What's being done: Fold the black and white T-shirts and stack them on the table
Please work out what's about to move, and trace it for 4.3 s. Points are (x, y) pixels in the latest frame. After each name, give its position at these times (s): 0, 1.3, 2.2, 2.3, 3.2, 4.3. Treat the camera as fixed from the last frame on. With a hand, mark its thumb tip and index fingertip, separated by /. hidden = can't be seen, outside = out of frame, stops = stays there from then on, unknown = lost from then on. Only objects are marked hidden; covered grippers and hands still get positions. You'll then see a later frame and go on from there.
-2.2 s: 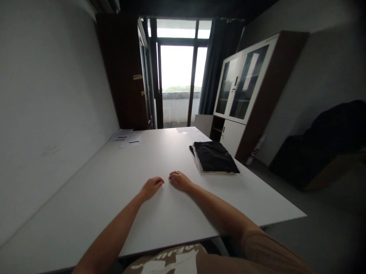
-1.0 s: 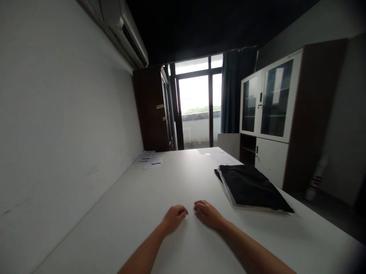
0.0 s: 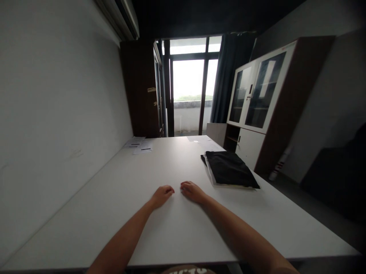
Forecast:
left hand: (172, 193)/(174, 194) (171, 192)/(174, 194) (167, 186)/(170, 188) stops
right hand: (183, 192)/(180, 190) (209, 168)/(212, 163) (210, 165)/(214, 163) (209, 165)/(213, 162) (208, 163)/(214, 162) (212, 159)/(212, 163)

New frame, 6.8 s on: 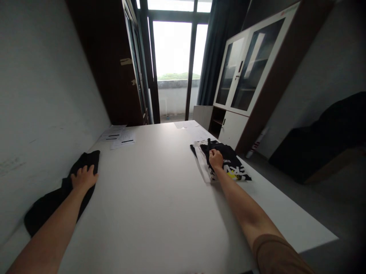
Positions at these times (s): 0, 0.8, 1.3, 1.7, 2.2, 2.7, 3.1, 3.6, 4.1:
plain black T-shirt: (66, 194) (63, 206) (58, 221) (58, 221) (58, 221) hidden hidden hidden hidden
black T-shirt with white and yellow print: (226, 162) (183, 163) (156, 196) (151, 191) (77, 203) (66, 202) (57, 202) stops
white T-shirt: hidden (223, 163) (223, 163) (223, 160) (224, 162) (222, 161) (180, 162) (135, 203) (116, 210)
right hand: (212, 152)/(211, 152) (155, 185)/(155, 187) (150, 224)/(150, 223) (206, 157)/(206, 155) (207, 157)/(209, 155) (207, 146)/(206, 146) (160, 182)/(159, 183) (166, 184)/(164, 188) (199, 158)/(202, 153)

